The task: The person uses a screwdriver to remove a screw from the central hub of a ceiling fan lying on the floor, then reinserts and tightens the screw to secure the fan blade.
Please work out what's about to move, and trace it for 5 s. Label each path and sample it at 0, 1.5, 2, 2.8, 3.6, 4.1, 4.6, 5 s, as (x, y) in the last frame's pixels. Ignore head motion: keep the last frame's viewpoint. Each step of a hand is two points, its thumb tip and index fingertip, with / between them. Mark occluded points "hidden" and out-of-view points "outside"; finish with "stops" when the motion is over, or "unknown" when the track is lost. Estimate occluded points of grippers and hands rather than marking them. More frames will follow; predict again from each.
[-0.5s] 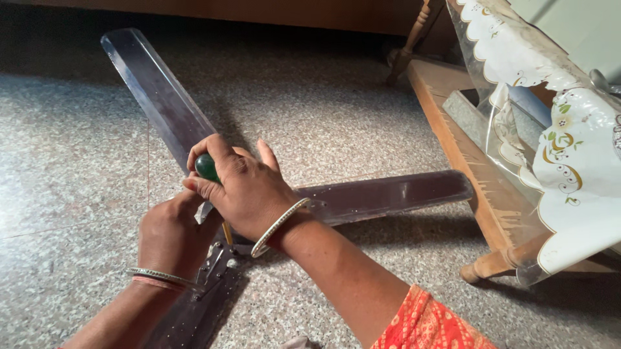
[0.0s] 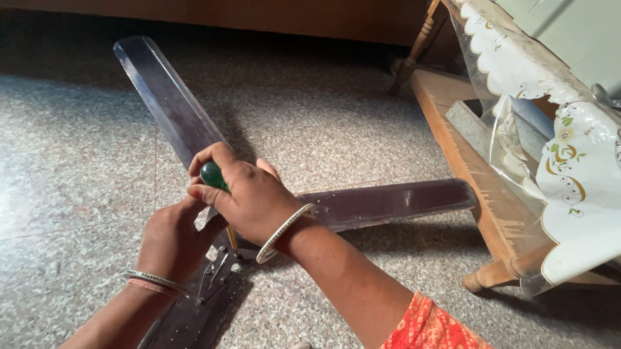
green-handled screwdriver: (219, 196) (205, 118) (211, 114) (208, 120) (205, 126) stops
left hand: (224, 220)/(214, 205) (215, 128)/(206, 117) (223, 125)/(213, 107) (215, 130)/(206, 111) (212, 136)/(202, 116) stops
right hand: (191, 188)/(199, 170) (180, 101)/(174, 69) (185, 90)/(196, 63) (192, 101)/(182, 68) (190, 107)/(177, 75) (190, 107)/(176, 75) (193, 111)/(174, 77) (193, 112)/(175, 77)

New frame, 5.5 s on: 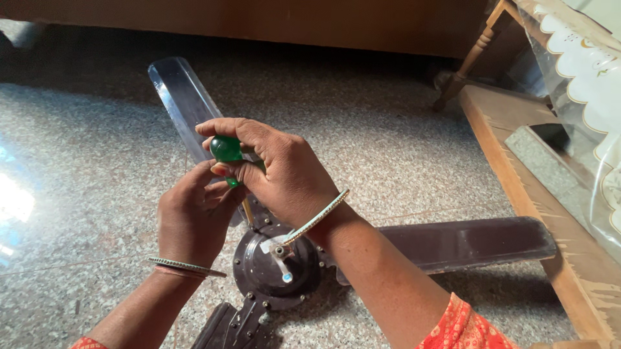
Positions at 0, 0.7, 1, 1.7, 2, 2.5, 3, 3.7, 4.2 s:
green-handled screwdriver: (234, 180) (234, 181) (234, 182) (232, 184) (228, 185) (226, 188) (217, 195) (224, 173) (208, 162)
left hand: (245, 186)/(234, 162) (246, 187)/(234, 163) (246, 187)/(234, 162) (244, 191)/(230, 166) (238, 192)/(228, 171) (234, 196)/(221, 172) (224, 201)/(216, 199) (239, 168)/(229, 157) (225, 146)/(215, 132)
right hand: (223, 168)/(202, 126) (224, 168)/(204, 129) (225, 171)/(205, 131) (218, 176)/(194, 146) (206, 176)/(193, 143) (203, 174)/(191, 144) (190, 185)/(188, 154) (195, 152)/(185, 118) (192, 130)/(154, 75)

